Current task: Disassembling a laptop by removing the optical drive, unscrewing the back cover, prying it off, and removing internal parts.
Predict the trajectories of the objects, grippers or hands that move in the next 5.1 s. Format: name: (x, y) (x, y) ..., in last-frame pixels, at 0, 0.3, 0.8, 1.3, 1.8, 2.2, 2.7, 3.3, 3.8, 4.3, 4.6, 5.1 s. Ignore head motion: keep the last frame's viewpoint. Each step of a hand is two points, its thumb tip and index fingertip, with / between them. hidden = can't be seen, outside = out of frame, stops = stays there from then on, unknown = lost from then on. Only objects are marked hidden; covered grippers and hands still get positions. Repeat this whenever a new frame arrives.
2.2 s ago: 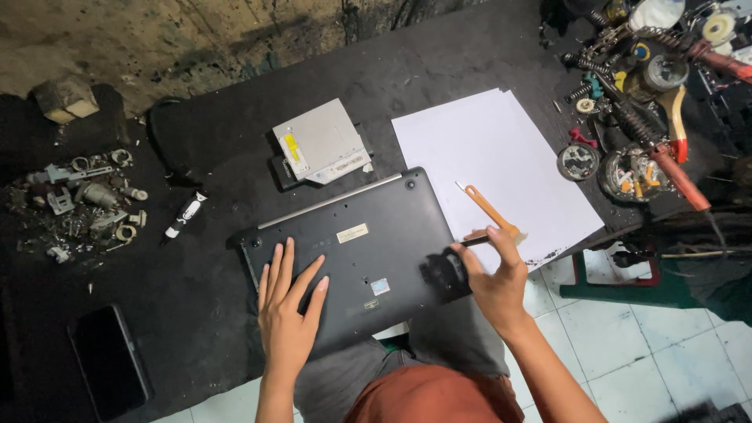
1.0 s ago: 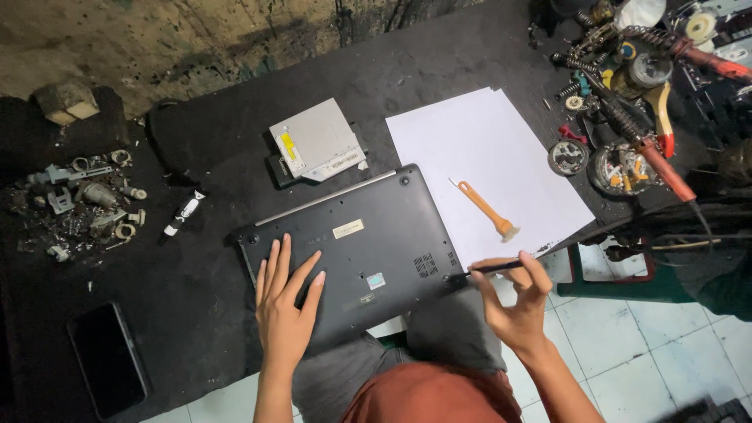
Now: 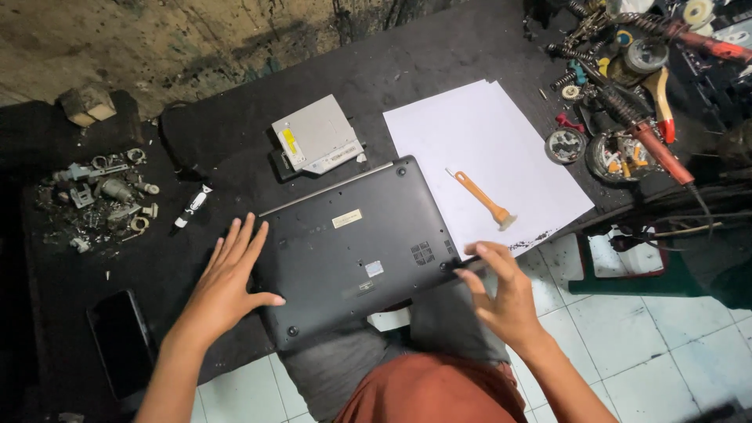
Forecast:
black screwdriver: (472, 261) (470, 261) (438, 279) (424, 283) (418, 287) (374, 316) hidden hidden hidden hidden hidden (264, 273)
right hand: (469, 270)/(483, 243) (462, 271)/(482, 245) (429, 290)/(433, 268) (422, 283)/(427, 273) (413, 292)/(412, 280) (357, 310)/(351, 297) (369, 313)/(329, 325) (351, 316)/(329, 322) (285, 338)/(266, 326) (285, 339)/(247, 358) (290, 330)/(242, 361) (264, 284)/(261, 239)

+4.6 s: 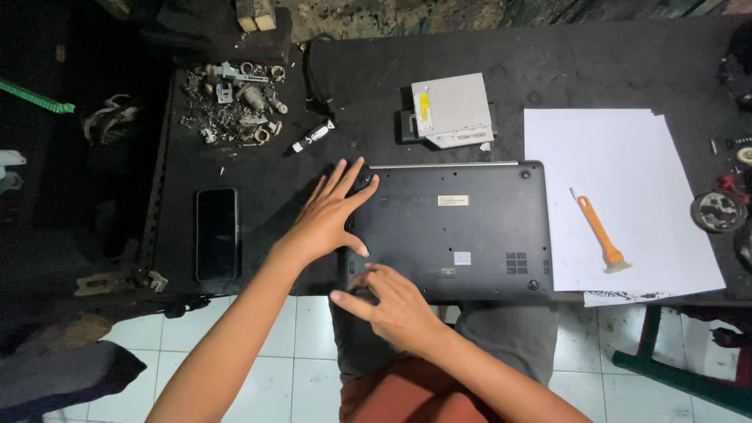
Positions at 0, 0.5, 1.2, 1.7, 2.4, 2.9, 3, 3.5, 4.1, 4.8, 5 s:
black laptop back cover: (450, 230) (450, 230) (450, 230) (450, 230) (450, 230) (452, 231) (454, 230) (453, 231) (465, 35) outside outside
black screwdriver: hidden (374, 224) (367, 238) (362, 247) (609, 212) (558, 171) (560, 170) (572, 172) (595, 208) (563, 226) (565, 225)
left hand: (363, 253)/(379, 178) (356, 265)/(379, 182) (350, 251)/(379, 182) (352, 263)/(378, 183) (369, 229)/(354, 221) (362, 225)/(357, 223) (361, 221)/(357, 221) (371, 220)/(365, 211) (327, 57)/(303, 39) outside outside
right hand: (373, 286)/(332, 295) (367, 234)/(387, 191) (355, 239)/(334, 221) (368, 241)/(353, 223) (598, 238)/(591, 197) (563, 182)/(540, 153) (562, 182)/(540, 153) (582, 185)/(557, 156) (604, 234)/(587, 206) (560, 221)/(535, 198) (561, 219)/(535, 198)

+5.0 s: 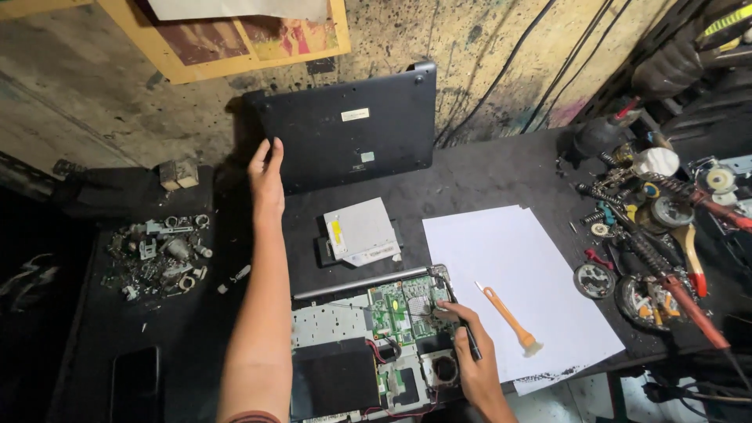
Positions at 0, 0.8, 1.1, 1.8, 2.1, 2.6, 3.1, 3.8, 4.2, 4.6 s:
black laptop back cover: (349, 129) (342, 155) stops
laptop body: (368, 345) (368, 345) (369, 346) (370, 330) stops
black screwdriver: (468, 329) (465, 325) (442, 361) (428, 338) (433, 341) (408, 309) stops
left hand: (277, 143)/(268, 139) (321, 362)/(313, 329) (350, 393)/(338, 352) (352, 368)/(344, 334) (345, 364)/(341, 334) (335, 337)/(331, 320) stops
right hand: (460, 327)/(441, 305) (461, 322)/(447, 305) (437, 360)/(424, 337) (424, 341)/(417, 322) (434, 344)/(422, 327) (387, 331)/(390, 325) (389, 328)/(392, 326) stops

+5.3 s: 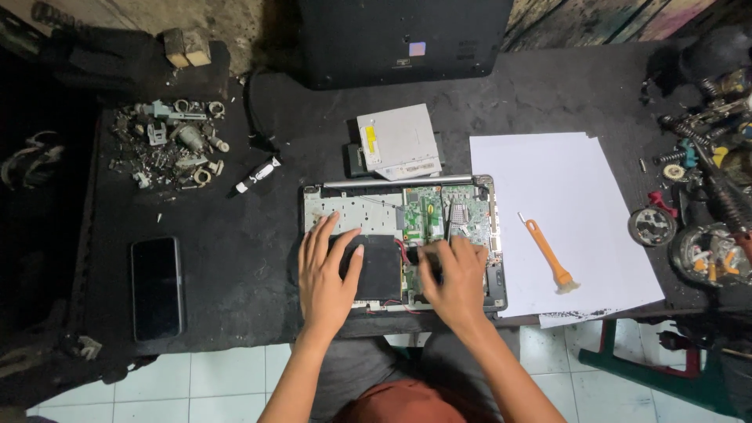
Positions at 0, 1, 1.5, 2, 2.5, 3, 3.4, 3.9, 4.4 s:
black screwdriver: (448, 230) (600, 219) (577, 230) stops
orange-handled brush: (550, 255) (550, 255) (550, 255) (589, 267) (437, 285) (443, 250) (436, 245) (422, 272) (410, 291)
black laptop battery: (362, 267) (363, 273) (370, 270) (406, 284) (425, 266) (417, 272) (417, 277) (399, 246) (388, 235)
left hand: (361, 249)/(359, 232) (365, 246)/(359, 245) (351, 236)/(361, 230) (372, 266)/(381, 248) (425, 301)/(416, 257) (417, 290)/(399, 251) (411, 290)/(397, 249) (370, 262)/(385, 241) (349, 254)/(365, 230)
right hand: (420, 261)/(423, 258) (558, 231)/(563, 238) (548, 260)/(565, 260) (574, 268)/(569, 275) (442, 269)/(442, 278) (435, 240)/(437, 240) (422, 248)/(421, 251) (419, 271)/(424, 281) (415, 278)/(416, 285)

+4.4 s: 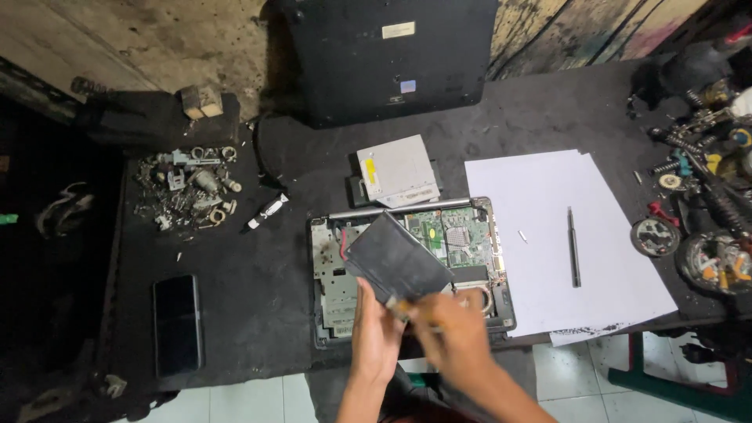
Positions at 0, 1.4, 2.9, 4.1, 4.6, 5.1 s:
orange-handled brush: (421, 316) (406, 325) (459, 289) (467, 285) (416, 325) (438, 297)
black laptop battery: (397, 262) (419, 289) (387, 273) (396, 291) (392, 329) (387, 326)
left hand: (361, 282)/(376, 257) (357, 290)/(393, 284) (355, 279)/(347, 271) (363, 284)/(349, 256) (332, 300)/(401, 271) (318, 303)/(385, 273)
right hand: (425, 303)/(427, 310) (411, 314)/(405, 323) (449, 289)/(450, 292) (470, 288)/(443, 272) (414, 314)/(403, 316) (414, 291)/(405, 291)

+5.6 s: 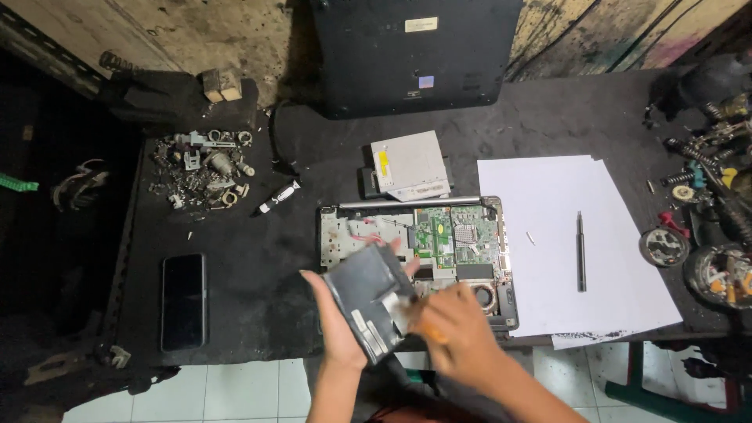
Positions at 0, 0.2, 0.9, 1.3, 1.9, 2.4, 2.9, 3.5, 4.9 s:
orange-handled brush: (432, 333) (430, 299) (428, 293) (379, 329) (385, 284) (460, 255) (575, 314) stops
black laptop battery: (372, 300) (367, 293) (374, 293) (379, 291) (384, 316) (399, 308) (384, 127) (412, 77) (414, 120)
left hand: (307, 271)/(381, 240) (297, 273)/(361, 236) (305, 285)/(367, 236) (318, 281)/(388, 241) (352, 286)/(399, 262) (356, 273)/(397, 265) (361, 112)/(363, 118) (386, 76)/(390, 66) (373, 122)/(372, 122)
right hand: (428, 312)/(407, 316) (438, 310)/(424, 320) (424, 296)/(407, 300) (389, 312)/(367, 315) (391, 280)/(367, 286) (454, 253)/(429, 257) (576, 307)/(547, 312) stops

